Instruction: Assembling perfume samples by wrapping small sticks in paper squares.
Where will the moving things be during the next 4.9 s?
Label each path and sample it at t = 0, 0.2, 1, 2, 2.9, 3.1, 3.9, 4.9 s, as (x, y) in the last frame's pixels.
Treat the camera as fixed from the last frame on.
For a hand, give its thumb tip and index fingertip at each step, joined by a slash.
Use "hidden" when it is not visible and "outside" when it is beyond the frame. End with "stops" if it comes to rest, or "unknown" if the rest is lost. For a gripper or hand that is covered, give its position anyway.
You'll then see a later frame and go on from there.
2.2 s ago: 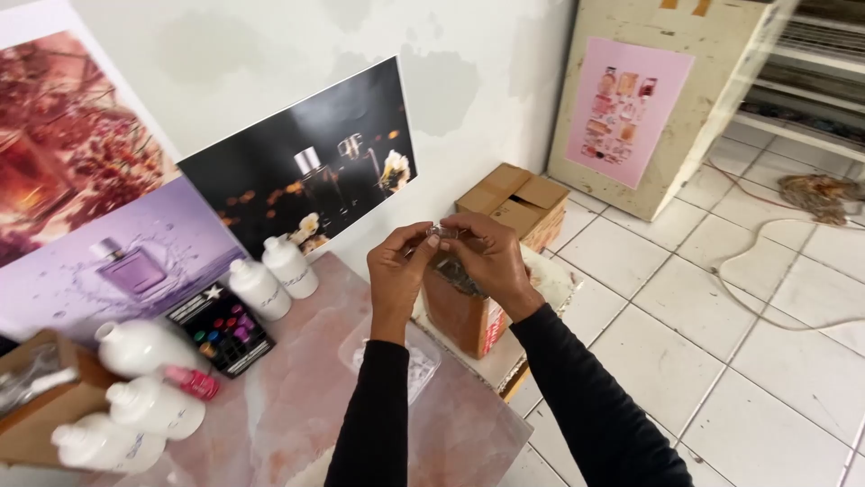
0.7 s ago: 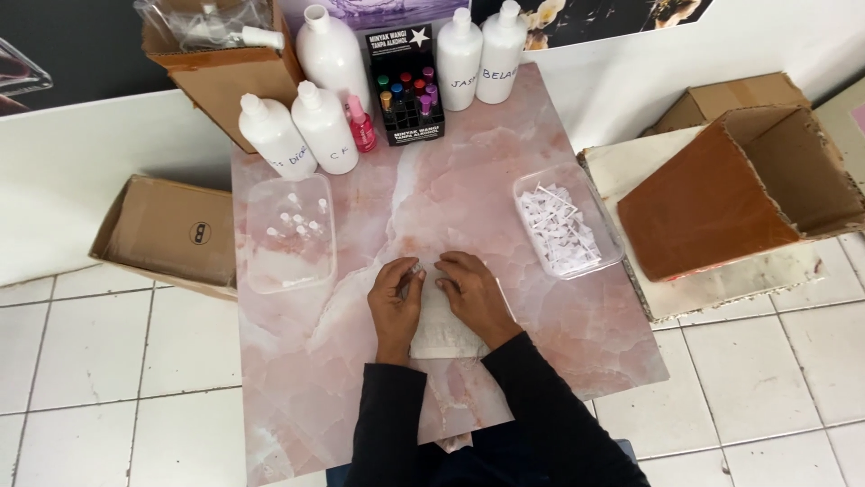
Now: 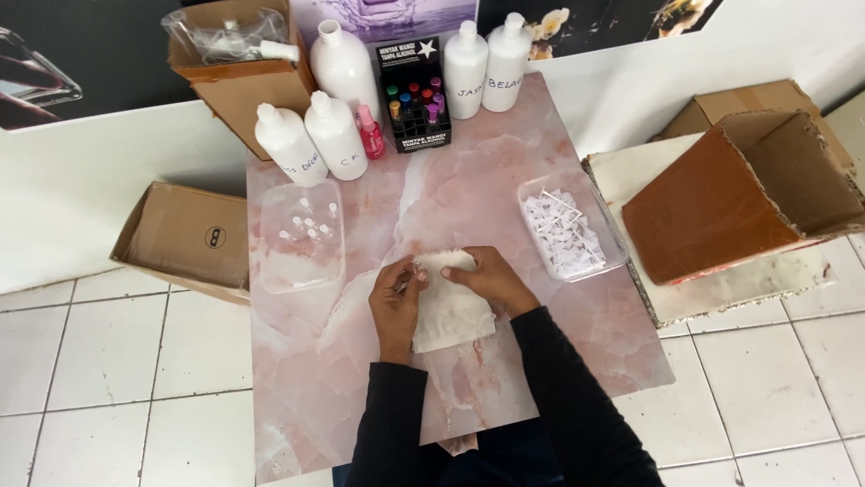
left hand: (423, 271)/(415, 257) (423, 273)/(416, 263) (421, 278)/(422, 266) (433, 284)/(422, 266) (425, 280)/(422, 268) (420, 278)/(418, 269) (421, 281)/(424, 260) (409, 260)/(407, 251)
right hand: (438, 271)/(441, 271) (456, 244)/(437, 265) (434, 274)/(433, 270) (461, 259)/(453, 255) (439, 274)/(436, 264) (454, 267)/(448, 268) (439, 284)/(435, 265) (449, 265)/(448, 264)

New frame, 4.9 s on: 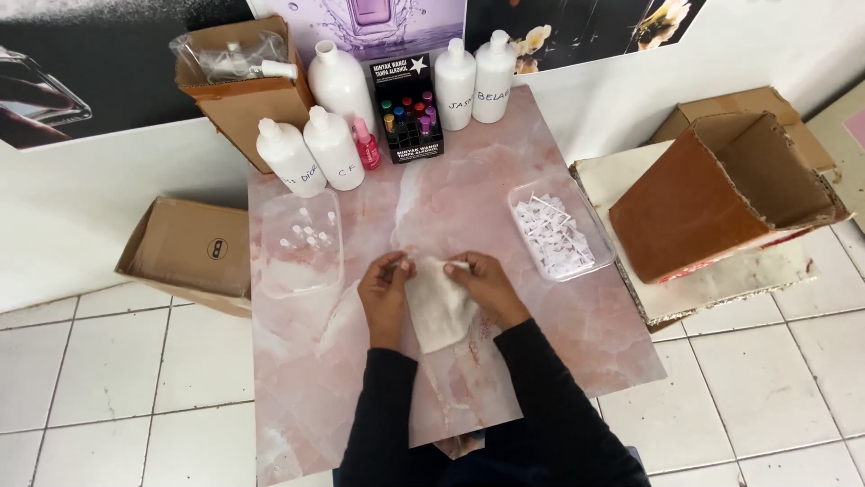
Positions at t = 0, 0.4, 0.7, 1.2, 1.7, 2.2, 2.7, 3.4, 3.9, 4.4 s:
small clear glass vial: (403, 268) hidden hidden hidden hidden (414, 272) stops
off-white wiping cloth: (439, 303) (432, 277) (414, 285) (415, 282) (425, 274) (426, 282) (429, 277) (428, 282) (429, 282) (434, 284)
left hand: (405, 263)/(403, 254) (400, 247)/(391, 234) (413, 270)/(401, 256) (420, 272)/(408, 262) (422, 270)/(414, 261) (413, 264)/(418, 260) (426, 270)/(424, 264) (421, 268)/(420, 264) (428, 273)/(423, 261) (427, 280)/(422, 256)
right hand: (443, 266)/(443, 266) (423, 249)/(415, 244) (419, 239)/(417, 235) (418, 270)/(424, 260) (427, 267)/(427, 251) (430, 267)/(427, 257) (435, 260)/(429, 264) (426, 276)/(425, 266) (431, 273)/(427, 276) (434, 269)/(432, 258)

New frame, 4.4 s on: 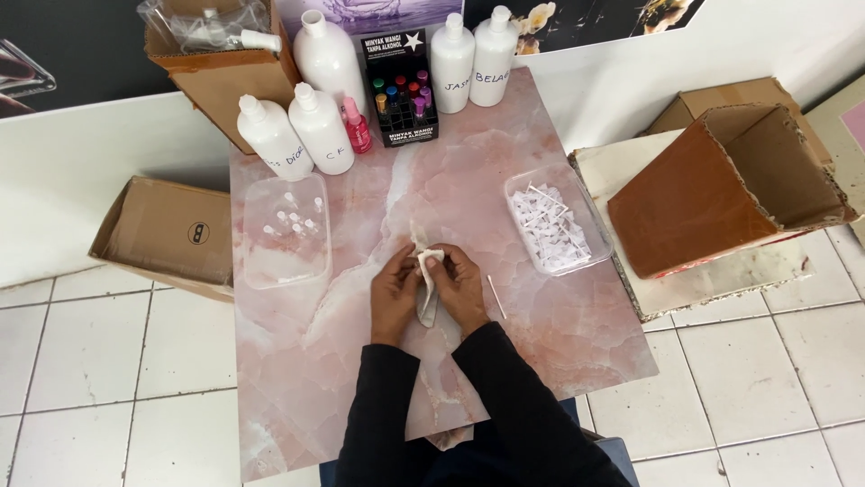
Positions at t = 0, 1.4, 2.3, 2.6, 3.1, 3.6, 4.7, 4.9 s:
left hand: (420, 270)/(415, 245) (416, 260)/(417, 255) (418, 261)/(419, 256) (431, 267)/(422, 258) (415, 262)/(413, 254) (436, 279)/(428, 264) (423, 273)/(425, 252) (424, 271)/(420, 255)
right hand: (427, 259)/(426, 247) (420, 270)/(424, 249) (421, 273)/(427, 257) (421, 277)/(424, 258) (436, 261)/(433, 255) (435, 257)/(437, 251) (428, 264)/(424, 258) (435, 261)/(427, 253)

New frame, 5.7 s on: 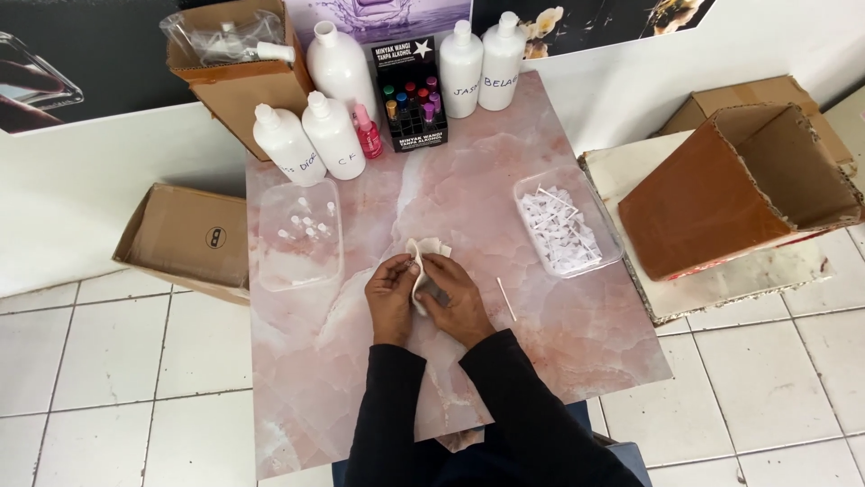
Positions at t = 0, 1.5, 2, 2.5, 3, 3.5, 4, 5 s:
off-white wiping cloth: (424, 271) (436, 271) (432, 276) (446, 268) (440, 271) (430, 277) (442, 279) (423, 279)
left hand: (416, 266)/(407, 254) (428, 265)/(431, 275) (429, 269)/(427, 256) (423, 268)/(416, 258) (450, 285)/(441, 278) (431, 278)/(424, 263) (440, 280)/(441, 274) (423, 272)/(428, 275)
right hand: (416, 290)/(417, 260) (446, 273)/(440, 256) (437, 279)/(430, 262) (454, 267)/(445, 257) (446, 260)/(443, 264) (433, 270)/(428, 263) (447, 265)/(442, 267) (431, 280)/(425, 266)

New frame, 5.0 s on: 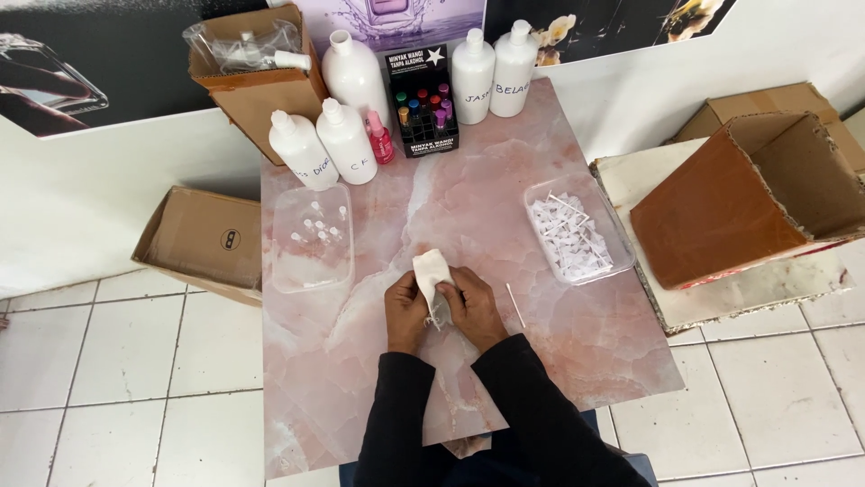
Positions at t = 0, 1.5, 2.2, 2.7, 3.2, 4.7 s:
off-white wiping cloth: (434, 283) (434, 273) (447, 286) (454, 259) (437, 269) (435, 268)
left hand: (434, 276)/(439, 278) (407, 274)/(418, 257) (415, 264)/(421, 260) (413, 270)/(410, 256) (424, 274)/(425, 265) (436, 285)/(433, 273)
right hand: (442, 284)/(436, 270) (441, 275)/(447, 280) (462, 295)/(461, 283) (439, 270)/(447, 277) (439, 270)/(440, 279) (440, 255)/(445, 263)

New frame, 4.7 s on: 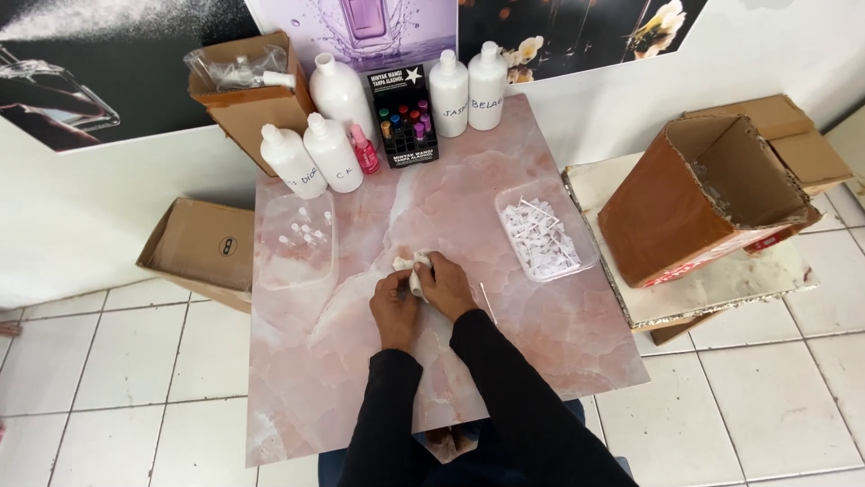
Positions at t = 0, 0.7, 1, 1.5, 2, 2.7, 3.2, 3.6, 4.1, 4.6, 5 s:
left hand: (414, 286)/(411, 275) (413, 281)/(411, 269) (409, 279)/(409, 265) (400, 279)/(401, 264) (396, 279)/(398, 264) (407, 278)/(402, 267) (407, 276)/(402, 263) (401, 277)/(400, 260) (401, 277)/(399, 261) (400, 275)/(397, 264) (391, 272)/(390, 261)
right hand: (417, 258)/(424, 266) (413, 252)/(422, 266) (410, 262)/(415, 268) (410, 265)/(410, 267) (405, 265)/(405, 263) (407, 261)/(409, 267) (415, 262)/(413, 267) (409, 272)/(407, 273) (401, 280)/(399, 272) (403, 277)/(400, 280) (401, 276)/(404, 284)

